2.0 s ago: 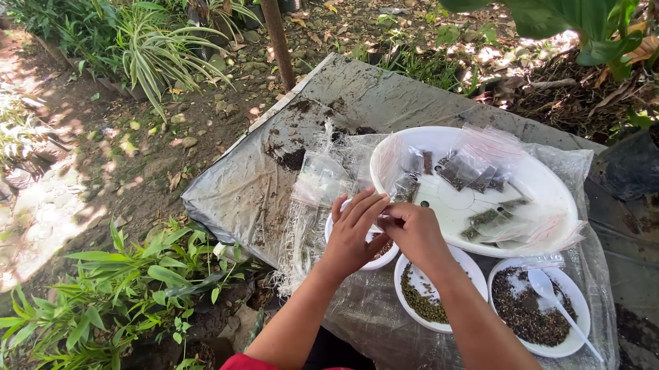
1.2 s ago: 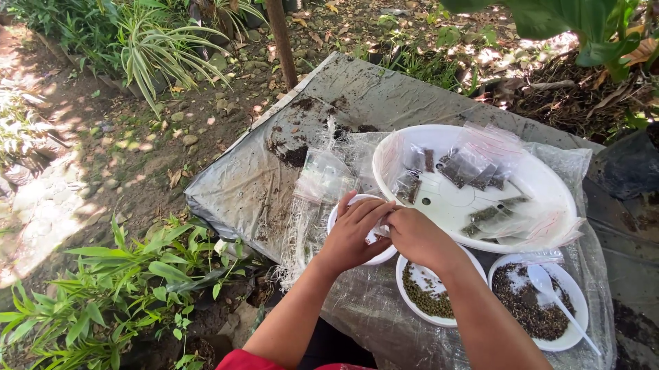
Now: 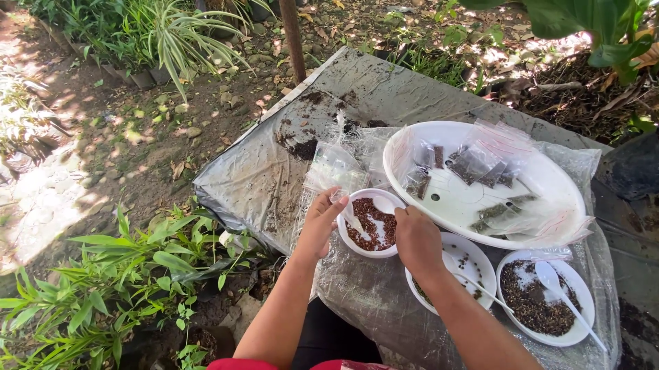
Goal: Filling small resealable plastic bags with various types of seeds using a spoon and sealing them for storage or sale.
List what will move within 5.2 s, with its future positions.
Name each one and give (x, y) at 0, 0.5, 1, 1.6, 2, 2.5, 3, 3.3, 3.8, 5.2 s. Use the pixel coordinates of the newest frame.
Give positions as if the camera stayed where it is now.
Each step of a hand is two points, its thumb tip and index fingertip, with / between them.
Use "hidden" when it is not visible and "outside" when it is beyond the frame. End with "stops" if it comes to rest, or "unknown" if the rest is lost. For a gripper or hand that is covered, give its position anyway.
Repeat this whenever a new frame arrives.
small clear zip bag: (346, 210) (349, 208) (361, 210) (368, 204) (364, 202) (368, 205) (397, 198) (413, 209) (439, 211) (452, 218)
left hand: (346, 200)/(340, 189) (352, 200)/(345, 187) (374, 226)/(356, 193) (387, 215)/(363, 187) (373, 202)/(361, 181) (345, 189)/(371, 174) (386, 202)/(394, 202) (414, 223)/(410, 201) (434, 229)/(432, 224) (446, 232)/(442, 222)
right hand: (405, 226)/(401, 219) (383, 223)/(381, 216) (396, 219)/(394, 213) (398, 212)/(398, 202) (397, 218)/(397, 206) (389, 218)/(387, 213) (416, 210)/(415, 207) (429, 216)/(428, 212) (448, 226)/(447, 220) (453, 232)/(453, 224)

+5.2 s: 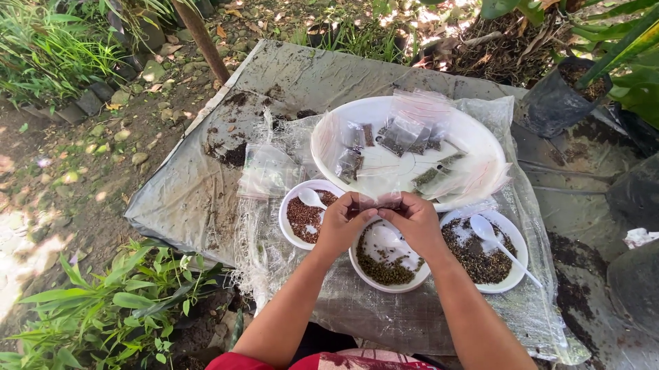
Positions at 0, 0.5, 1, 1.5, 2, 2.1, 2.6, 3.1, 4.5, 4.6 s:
small clear zip bag: (378, 196) (374, 201) (378, 213) (375, 222) (374, 219) (371, 222) (371, 209) (380, 148) (347, 148) (347, 148)
left hand: (374, 211)/(370, 202) (366, 204)/(367, 199) (373, 212)/(375, 207) (368, 208)/(376, 211) (357, 209)/(366, 215) (358, 207)/(351, 226) (339, 200)/(346, 207) (294, 181)/(300, 180) (276, 182)/(268, 174) (273, 181)/(268, 174)
right hand: (379, 210)/(379, 202) (382, 205)/(378, 203) (388, 205)/(381, 208) (378, 211)/(372, 214) (385, 208)/(378, 216) (374, 218)/(372, 217) (380, 191)/(368, 195) (394, 147)/(383, 142) (291, 195)/(290, 180) (289, 191)/(291, 178)

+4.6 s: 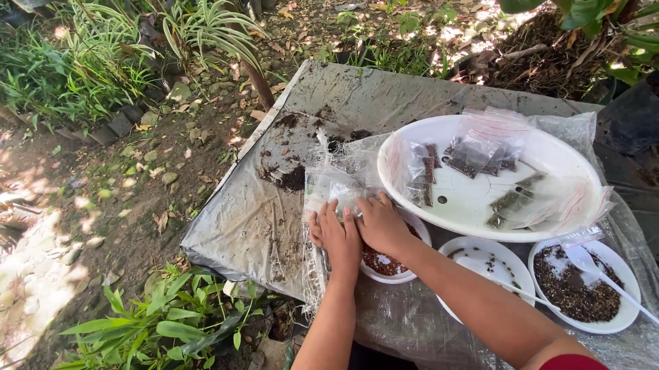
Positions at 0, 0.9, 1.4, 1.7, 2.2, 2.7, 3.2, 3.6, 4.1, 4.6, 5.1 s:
small clear zip bag: (347, 195) (374, 210) (410, 228) (427, 241) (478, 261) (504, 268) (497, 274) (476, 267) (481, 270) (457, 256) (401, 249)
white plastic spoon: (395, 231) (395, 231) (395, 231) (395, 231) (395, 231) (395, 231) (395, 231) (395, 231) (395, 231) (395, 231) (416, 246)
white plastic spoon: (474, 268) (474, 268) (474, 268) (474, 268) hidden hidden hidden hidden hidden (538, 294) (510, 303)
left hand: (346, 210)/(337, 201) (386, 223)/(355, 204) (436, 248)/(399, 207) (452, 259)/(418, 219) (493, 279)/(480, 238) (495, 282)/(491, 237) (506, 297)/(499, 245) (489, 288)/(478, 240) (487, 289)/(481, 239) (470, 268)/(450, 231) (407, 244)/(389, 220)
right hand: (358, 219)/(357, 204) (392, 212)/(389, 205) (422, 230)/(419, 220) (444, 238)/(438, 228) (483, 256)/(483, 275) (499, 274)/(489, 268) (493, 267)/(481, 268) (496, 268)/(470, 267) (488, 270)/(476, 250) (499, 283)/(487, 267) (454, 264)/(443, 252)

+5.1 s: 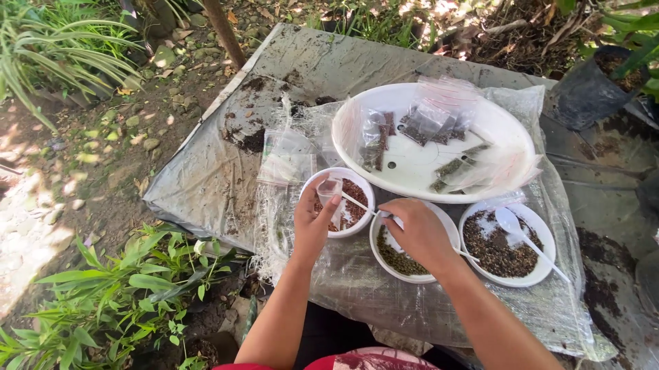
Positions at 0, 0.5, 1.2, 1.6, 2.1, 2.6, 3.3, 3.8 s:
small clear zip bag: (332, 199) (297, 206) (297, 205) (299, 205) (301, 204) (311, 200) (328, 201) (328, 200)
white plastic spoon: (351, 199) (326, 185) (332, 188) (353, 186) (327, 205) (334, 199) (344, 193) (344, 192)
left hand: (339, 196)/(327, 174) (300, 200)/(295, 182) (293, 197)/(296, 182) (297, 197)/(298, 180) (300, 197)/(299, 179) (326, 206)/(309, 183) (344, 212)/(324, 181) (347, 211)/(324, 181)
right hand: (385, 217)/(379, 208) (351, 204)/(352, 200) (369, 204)/(363, 196) (375, 205)/(371, 197) (348, 220)/(343, 214) (362, 208)/(358, 202) (369, 202)/(364, 196) (366, 204)/(362, 197)

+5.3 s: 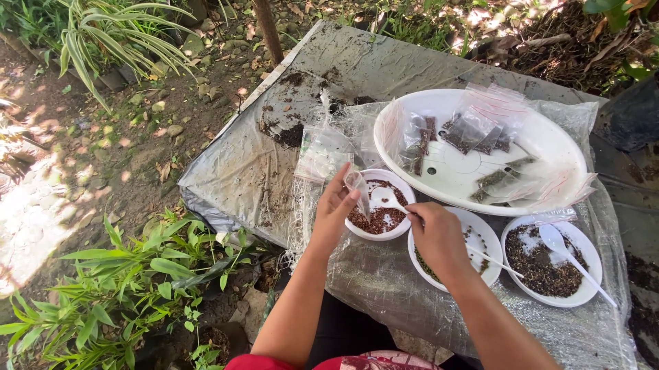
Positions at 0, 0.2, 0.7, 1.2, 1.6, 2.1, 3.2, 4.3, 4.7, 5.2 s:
small clear zip bag: (357, 191) (364, 195) (389, 194) (386, 192) (382, 195) (387, 197) (390, 213) (393, 208) stops
left hand: (357, 193)/(349, 167) (348, 188)/(354, 165) (393, 220)/(388, 197) (389, 212)/(387, 204) (395, 205)/(394, 193) (383, 203)/(382, 200) (388, 204)/(390, 208) (377, 202)/(382, 196) (372, 200)/(373, 187) (381, 211)/(377, 194)
right hand: (411, 215)/(407, 209) (393, 206)/(388, 198) (398, 209)/(398, 200) (397, 209)/(395, 199) (399, 206)/(398, 200) (398, 205)/(398, 202) (394, 207)/(391, 205) (402, 203)/(395, 205) (405, 201)/(394, 198) (400, 208)/(395, 207)

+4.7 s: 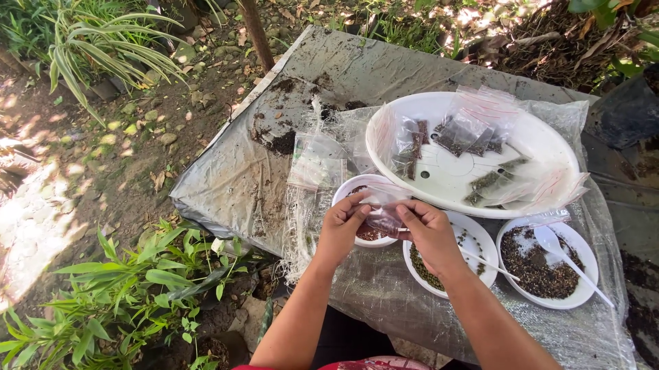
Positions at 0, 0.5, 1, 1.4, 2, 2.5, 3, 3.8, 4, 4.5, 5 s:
small clear zip bag: (385, 213) (388, 215) (428, 176) (424, 146) (402, 142) stops
small clear zip bag: hidden hidden hidden hidden hidden (316, 164) (316, 165) (352, 191) (358, 198) (369, 195) (377, 196)
left hand: (366, 207)/(366, 194) (375, 218)/(371, 201) (356, 193)/(355, 182) (351, 188)/(350, 179) (305, 188)/(306, 169) (313, 183)/(303, 172) (317, 188)/(296, 170) (370, 211)/(341, 176) (376, 215)/(351, 180) (390, 207)/(359, 176) (396, 201)/(367, 175)
right hand: (399, 207)/(388, 205) (394, 215)/(389, 214) (446, 175)/(439, 171) (430, 152)/(431, 149) (377, 173)/(384, 152) (336, 174)/(339, 160) (334, 168)/(330, 159) (360, 192)/(354, 185) (369, 197)/(361, 187) (387, 196)/(375, 186) (396, 194)/(388, 190)

